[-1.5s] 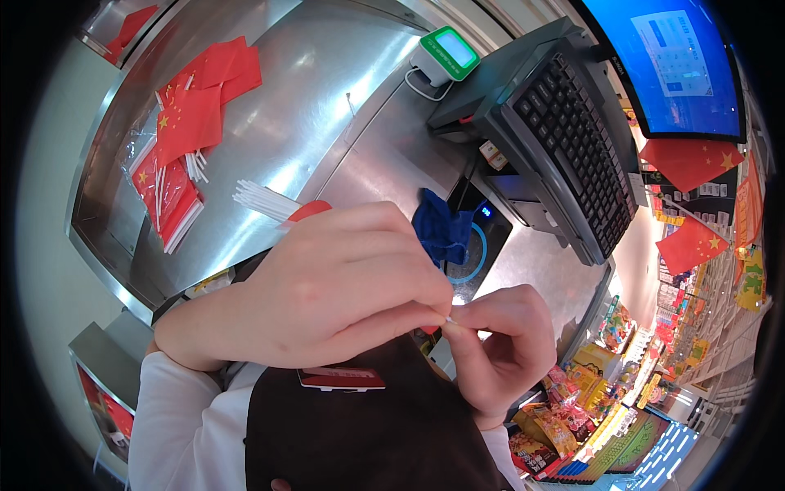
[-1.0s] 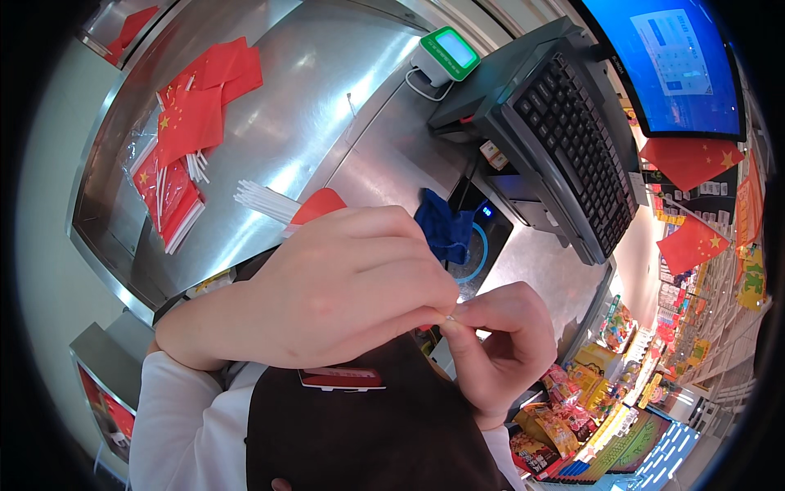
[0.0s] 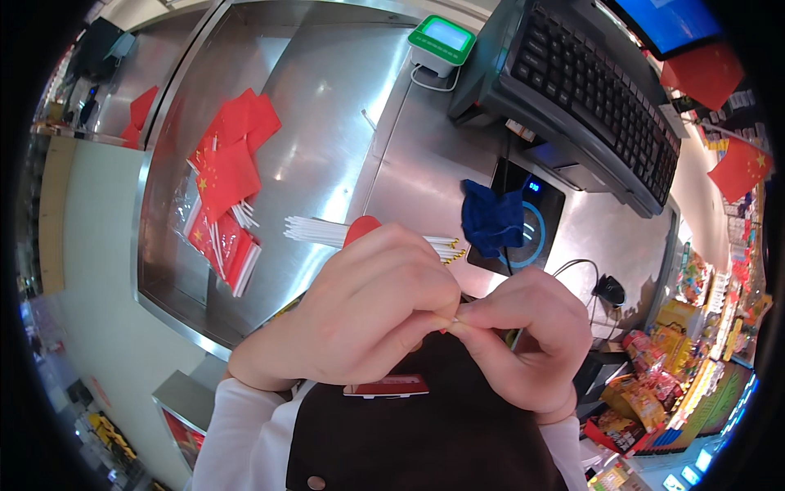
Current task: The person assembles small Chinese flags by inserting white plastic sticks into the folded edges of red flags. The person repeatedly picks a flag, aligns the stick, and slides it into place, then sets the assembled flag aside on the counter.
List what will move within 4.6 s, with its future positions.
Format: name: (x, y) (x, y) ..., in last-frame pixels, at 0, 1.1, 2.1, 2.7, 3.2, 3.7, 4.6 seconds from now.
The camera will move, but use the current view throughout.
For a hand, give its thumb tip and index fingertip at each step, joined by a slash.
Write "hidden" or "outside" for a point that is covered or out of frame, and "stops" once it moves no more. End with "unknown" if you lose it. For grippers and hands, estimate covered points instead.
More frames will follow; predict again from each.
small red Chinese flag: (363, 230) (414, 241) (431, 251) (424, 247) (370, 220) (366, 225) (327, 241)
left hand: (437, 312)/(438, 310) (439, 334)/(446, 319) (443, 326)/(433, 323) (442, 331)/(441, 324) (422, 340)/(443, 316) (432, 321)/(441, 295) (436, 327)/(444, 291)
right hand: (452, 324)/(468, 316) (449, 338)/(465, 331) (450, 339)/(460, 322) (449, 337)/(460, 324) (451, 332)/(457, 315) (449, 328)/(459, 313) (453, 324)/(463, 297)

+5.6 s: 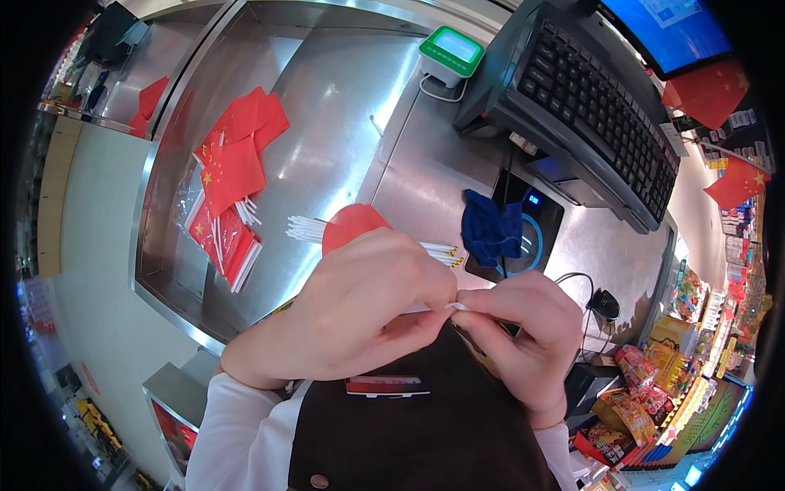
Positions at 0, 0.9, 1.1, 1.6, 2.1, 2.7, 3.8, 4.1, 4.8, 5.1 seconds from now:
small red Chinese flag: (353, 227) (326, 244) (314, 240) (311, 242) (310, 253) (438, 294) (405, 238) (418, 248) (396, 216) (387, 203)
white plastic stick: hidden hidden hidden hidden hidden (476, 297) (455, 245) (452, 245) (322, 222) (286, 216)
left hand: (439, 307)/(432, 303) (430, 305)/(437, 285) (424, 302)/(432, 285) (429, 311)/(436, 295) (435, 315)/(440, 296) (424, 298)/(429, 286) (362, 229)/(363, 224) (385, 243)/(383, 238) (465, 274)/(475, 253) (333, 153)/(338, 144)
right hand: (454, 316)/(466, 296) (461, 318)/(461, 298) (462, 315)/(466, 293) (460, 315)/(462, 297) (450, 320)/(457, 301) (465, 304)/(475, 288) (536, 275)/(538, 263) (518, 266)/(518, 255) (410, 259)/(414, 209) (483, 210)/(484, 184)

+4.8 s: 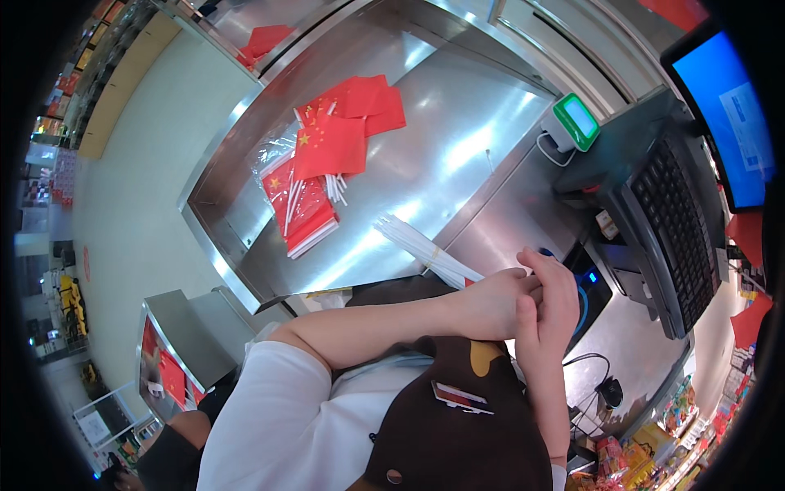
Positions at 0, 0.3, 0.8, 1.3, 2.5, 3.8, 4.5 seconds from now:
small red Chinese flag: (488, 251) (483, 236) (335, 142) stops
white plastic stick: (407, 228) (370, 207) (325, 182) (306, 187) (317, 174) stops
small red Chinese flag: hidden hidden hidden hidden (486, 296) (525, 296) (521, 308)
left hand: (533, 323)/(547, 308) (455, 172)/(459, 166) (279, 160)/(275, 157) (328, 223)/(320, 217) (484, 281)/(479, 272) (552, 291)/(569, 274) (508, 296)/(510, 288)
right hand: (510, 296)/(526, 256) (563, 273)/(571, 251) (555, 291)/(560, 282) (559, 290)/(565, 284) (519, 294)/(522, 297) (559, 291)/(561, 281) (545, 313)/(547, 304)

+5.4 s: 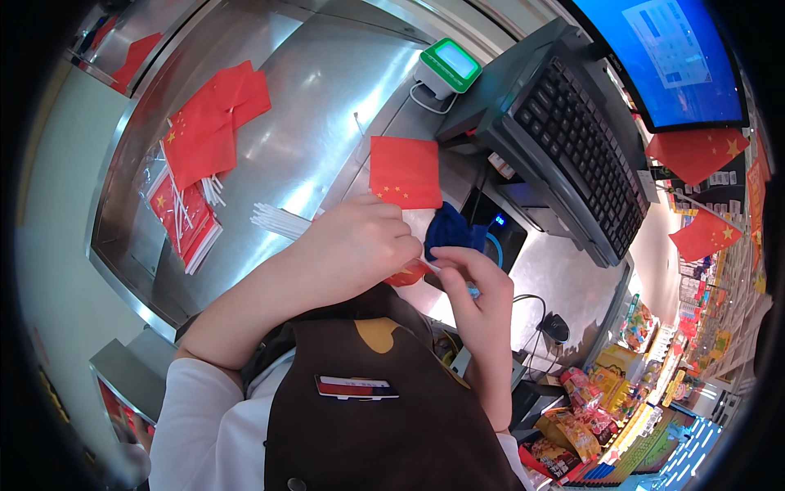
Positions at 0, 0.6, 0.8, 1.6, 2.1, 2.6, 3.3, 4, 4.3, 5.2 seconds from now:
small red Chinese flag: (406, 273) (413, 276) (414, 278) (384, 277) (297, 122) (291, 165) (337, 187) (364, 209) (357, 215) (400, 270)
white plastic stick: hidden hidden hidden hidden hidden hidden (393, 253) (459, 238) (454, 238) hidden
left hand: (400, 266)/(401, 256) (404, 272)/(396, 260) (405, 274)/(402, 259) (395, 258)/(399, 250) (259, 150)/(265, 135) (278, 158)/(282, 148) (338, 204)/(340, 197) (360, 206)/(362, 203) (356, 214)/(356, 210) (409, 306)/(417, 286)
right hand: (438, 269)/(437, 253) (424, 275)/(426, 266) (427, 274)/(429, 265) (411, 257)/(416, 251) (454, 248)/(461, 240) (392, 257)/(392, 248) (438, 269)/(446, 261) (419, 213)/(432, 189) (409, 205)/(416, 186) (445, 305)/(449, 290)

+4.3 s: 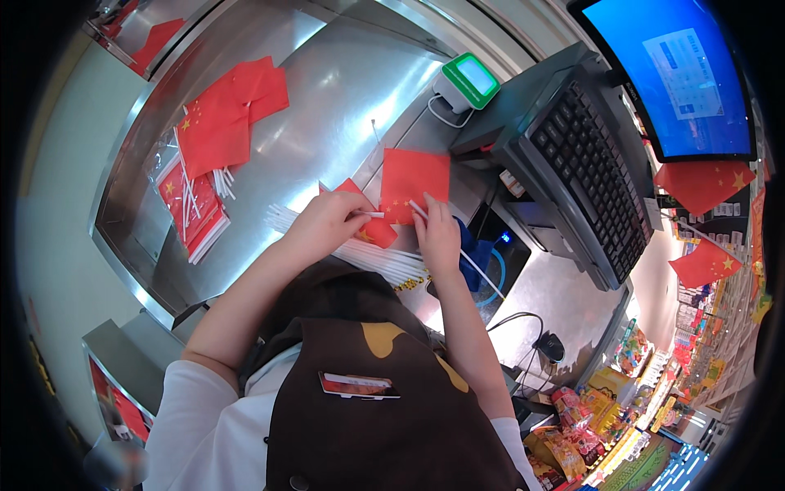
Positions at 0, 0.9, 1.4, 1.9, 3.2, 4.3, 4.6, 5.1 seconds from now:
small red Chinese flag: (368, 221) (412, 279) (414, 314) (397, 239) (406, 230) (402, 222) stops
white plastic stick: (460, 252) hidden hidden (463, 339) (457, 339) (462, 336) (473, 339) (475, 337)
left hand: (367, 220)/(367, 216) (417, 314)/(427, 296) (422, 339)/(436, 323) (421, 338)/(435, 321) (424, 346)/(437, 328) (422, 330)/(437, 318) stops
right hand: (418, 215)/(427, 197) (451, 316)/(457, 302) (462, 334)/(464, 329) (442, 341)/(463, 333) (447, 338)/(460, 333) (442, 330)/(454, 321) stops

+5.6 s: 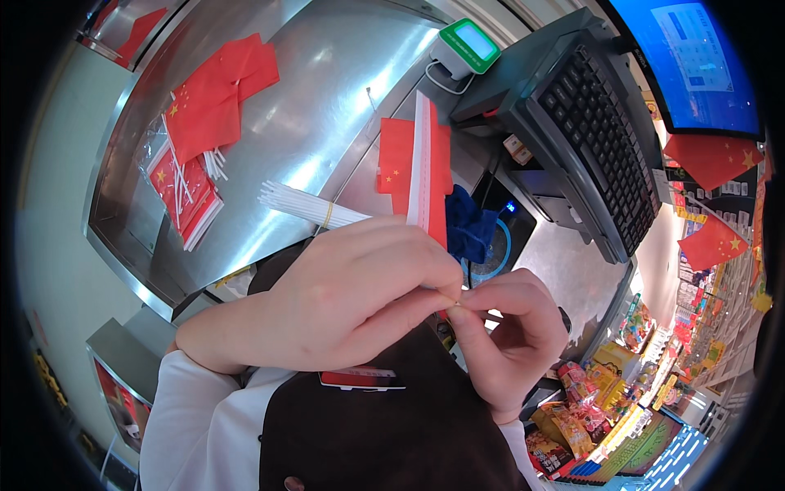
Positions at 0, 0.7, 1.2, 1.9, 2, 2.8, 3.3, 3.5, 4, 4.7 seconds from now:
small red Chinese flag: (427, 178) (412, 177) (396, 172) (439, 185) (447, 191) (451, 188) (432, 170) (427, 166) (431, 156) (449, 165)
left hand: (432, 301)/(446, 295) (445, 304)/(459, 292) (436, 308)/(453, 285) (432, 303)/(441, 287) (432, 302)/(440, 285) (441, 295)/(450, 279) (438, 283)/(446, 271) (436, 283)/(451, 272) (434, 285)/(463, 262) (428, 289)/(462, 272)
right hand: (447, 305)/(463, 294) (453, 303)/(467, 287) (450, 307)/(467, 296) (443, 308)/(457, 295) (443, 308)/(457, 295) (444, 298)/(458, 284) (445, 288)/(460, 271) stops

